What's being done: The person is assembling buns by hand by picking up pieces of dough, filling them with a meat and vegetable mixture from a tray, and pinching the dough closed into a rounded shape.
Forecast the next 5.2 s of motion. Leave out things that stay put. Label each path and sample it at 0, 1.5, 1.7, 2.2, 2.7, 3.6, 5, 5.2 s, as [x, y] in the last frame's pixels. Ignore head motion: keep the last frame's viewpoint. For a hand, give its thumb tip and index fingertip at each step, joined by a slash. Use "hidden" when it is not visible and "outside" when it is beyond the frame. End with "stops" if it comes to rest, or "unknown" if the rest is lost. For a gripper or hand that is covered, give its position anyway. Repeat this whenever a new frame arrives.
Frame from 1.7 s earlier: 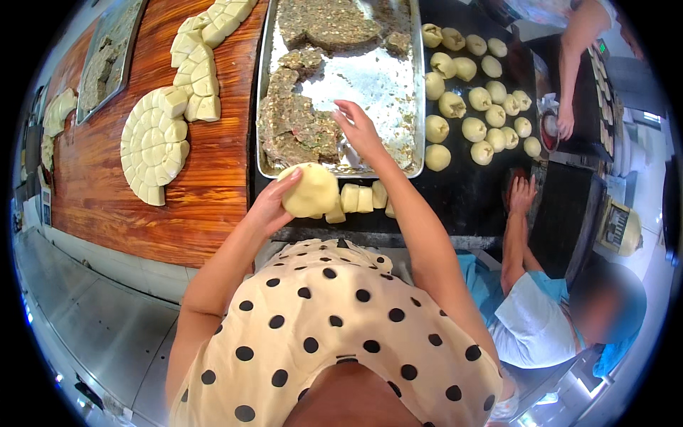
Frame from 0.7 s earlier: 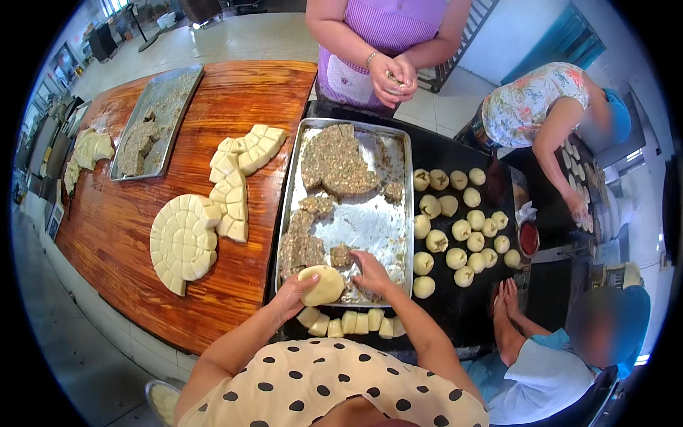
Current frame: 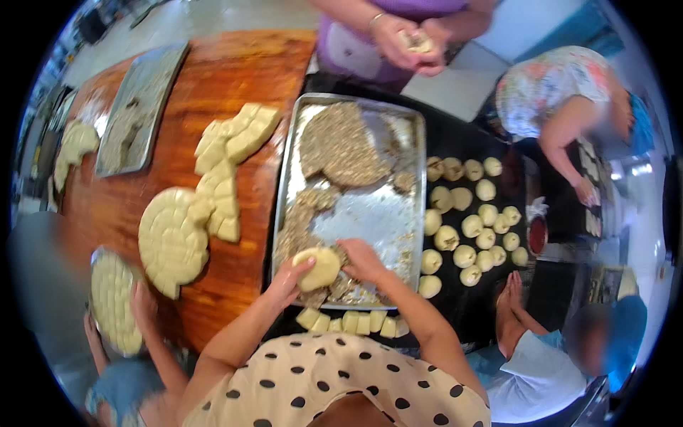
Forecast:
dough wrapper / bun: [317, 268] [408, 316] [405, 319] [396, 310] [381, 300] [379, 311] [400, 311] [388, 320]
lump of meat filling: [341, 257] [419, 334] [421, 338] [412, 328] [397, 318] hidden [418, 341] [413, 340]
left hand: [315, 258]/[322, 252] [410, 303]/[416, 296] [413, 308]/[417, 299] [405, 294]/[408, 288] [397, 270]/[398, 277] [376, 278]/[387, 275] [396, 285]/[407, 280] [396, 298]/[403, 289]
right hand: [345, 268]/[339, 242] [442, 303]/[419, 289] [436, 307]/[419, 297] [419, 298]/[412, 289] [411, 280]/[387, 272] [401, 306]/[391, 291] [429, 301]/[418, 292] [409, 310]/[411, 296]

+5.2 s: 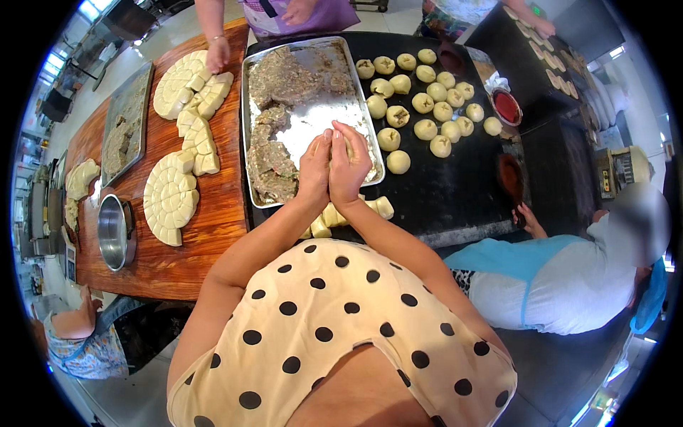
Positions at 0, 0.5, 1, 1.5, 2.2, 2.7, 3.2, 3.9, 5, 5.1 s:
dough wrapper / bun: [330, 160] [340, 168] [331, 155] [341, 162] [333, 169] [348, 174] [355, 182] [345, 175] [337, 177] [336, 176]
lump of meat filling: [338, 145] [333, 151] [327, 156] [335, 160] [334, 177] [346, 177] [346, 176] [346, 176] hidden hidden
left hand: [325, 133]/[337, 134] [337, 130]/[346, 153] [316, 133]/[332, 139] [324, 140]/[341, 143] [333, 154]/[342, 140] [355, 173]/[355, 151] [358, 170]/[358, 152] [306, 127]/[336, 111] [330, 135]/[359, 135] [330, 136]/[359, 136]
right hand: [337, 137]/[336, 127] [353, 142]/[341, 139] [333, 144]/[338, 119] [318, 181]/[348, 132] [313, 194]/[338, 129] [326, 205]/[352, 133] [335, 184]/[343, 155] [343, 180]/[341, 145] [333, 167]/[329, 150] [330, 168]/[328, 150]

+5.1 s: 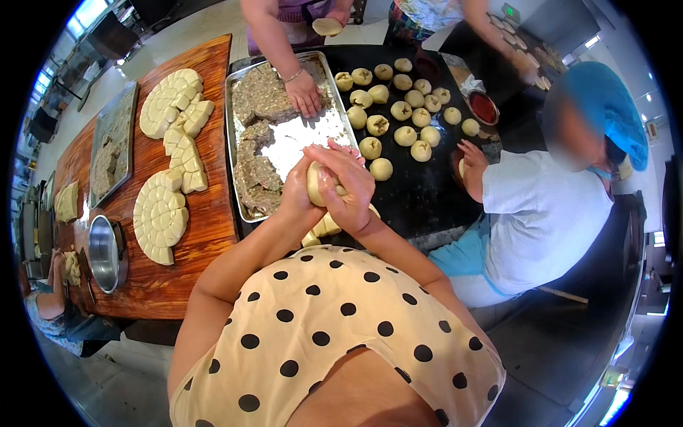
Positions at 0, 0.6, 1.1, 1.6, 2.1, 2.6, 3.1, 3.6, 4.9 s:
dough wrapper / bun: [323, 184] [324, 184] [338, 188] [339, 205] [350, 214] [401, 166] stops
dough piece / bun: [374, 212] [374, 212] [374, 212] [374, 212] [374, 212] [374, 212] [369, 217] [398, 227] [395, 219]
left hand: [315, 145]/[342, 144] [313, 152]/[342, 153] [327, 153]/[354, 159] [338, 172]/[355, 179] [343, 193]/[354, 196] [355, 211]/[355, 212] [360, 234]/[363, 206] [356, 232]/[362, 211] [348, 230]/[349, 220]
right hand: [318, 174]/[315, 157] [332, 170]/[333, 145] [338, 175]/[333, 169] [334, 195]/[330, 181] [355, 197]/[349, 194] [407, 160]/[405, 156] [369, 228]/[362, 205] [398, 216]/[411, 220] [395, 204]/[411, 190]

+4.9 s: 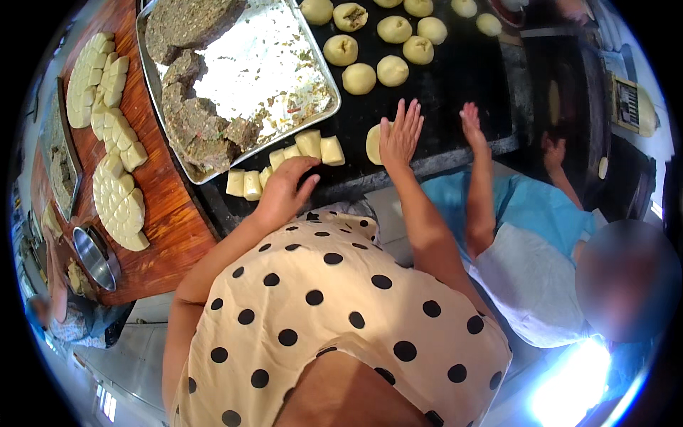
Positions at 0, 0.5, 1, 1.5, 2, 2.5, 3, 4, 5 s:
dough piece / bun: [381, 144] [378, 144] [386, 143] [236, 190] [222, 201] [223, 194] [225, 165] [196, 173] [193, 151]
lump of meat filling: [241, 131] [241, 131] [241, 131] [241, 131] [258, 130] [264, 121] [242, 128] [191, 173] [193, 143]
left hand: [316, 178]/[316, 162] [306, 181]/[308, 170] [312, 169]/[313, 158] [227, 165]/[259, 155] [224, 187]/[240, 174] [223, 182]/[233, 171] [215, 147]/[234, 134] [168, 174]/[195, 147] [176, 145]/[203, 120]
right hand: [382, 119]/[403, 100] [381, 119]/[404, 105] [392, 142]/[404, 139] [251, 125]/[257, 99] [264, 139]/[260, 116] [270, 131]/[262, 106] [244, 142]/[244, 111] [260, 135]/[261, 112] [226, 134]/[224, 124]

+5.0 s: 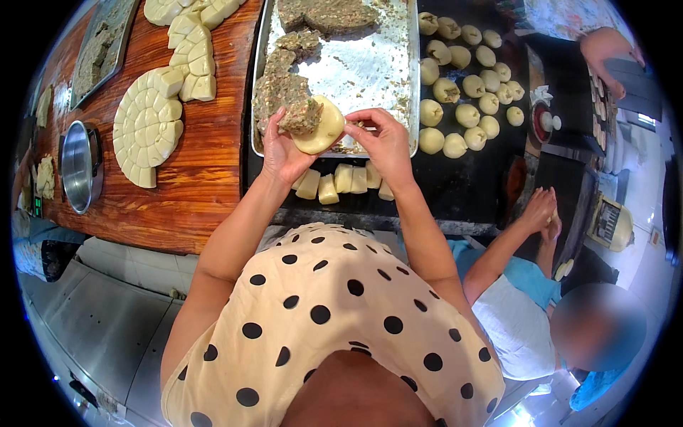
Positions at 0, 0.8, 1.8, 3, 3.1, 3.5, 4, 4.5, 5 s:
dough piece / bun: [318, 125] [356, 138] [372, 141] [353, 115] [352, 115] [357, 118] [363, 121] [349, 123] [378, 126]
lump of meat filling: [300, 115] [349, 129] [376, 140] hidden hidden hidden [369, 128] [351, 126] [388, 129]
left hand: [284, 106]/[315, 101] [335, 112]/[358, 113] [369, 110]/[381, 117] [340, 92]/[348, 96] [337, 96]/[345, 99] [335, 89]/[355, 110] [375, 69]/[383, 101] [342, 78]/[365, 97] [369, 77]/[382, 88]
right hand: [348, 130]/[349, 121] [393, 107]/[356, 106] [404, 115]/[384, 103] [355, 98]/[357, 94] [355, 101]/[356, 91] [351, 111]/[342, 106] [392, 103]/[377, 99] [376, 108]/[364, 90] [415, 103]/[393, 90]

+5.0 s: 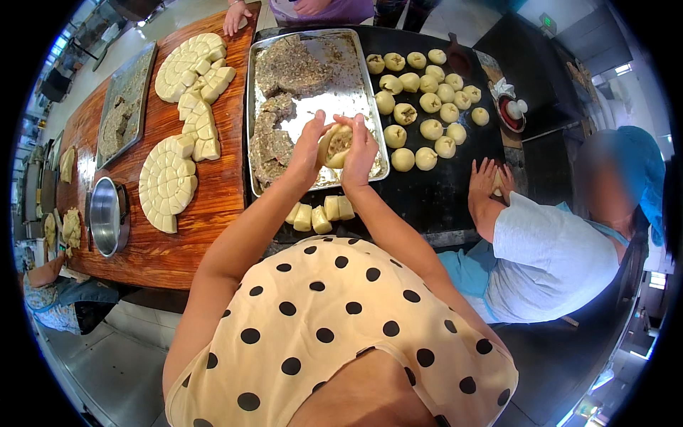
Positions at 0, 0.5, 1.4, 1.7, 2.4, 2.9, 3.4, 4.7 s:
dough piece / bun: [335, 146] [323, 152] [348, 162] [356, 168] [368, 171] [370, 163] [365, 166] [358, 172]
lump of meat filling: [338, 143] [324, 145] [351, 158] [359, 174] [369, 168] [369, 165] [369, 163] hidden
left hand: [317, 110]/[334, 119] [323, 110]/[337, 130] [358, 162]/[362, 139] [368, 159]/[369, 140] [376, 171]/[378, 151] [362, 140]/[372, 140] [324, 107]/[362, 107] [348, 133]/[377, 142]
right hand: [355, 119]/[339, 116] [313, 170]/[339, 112] [330, 178]/[350, 134] [334, 175]/[358, 140] [353, 188]/[367, 136] [361, 155]/[372, 129] [345, 163]/[358, 143] [352, 164]/[359, 151]

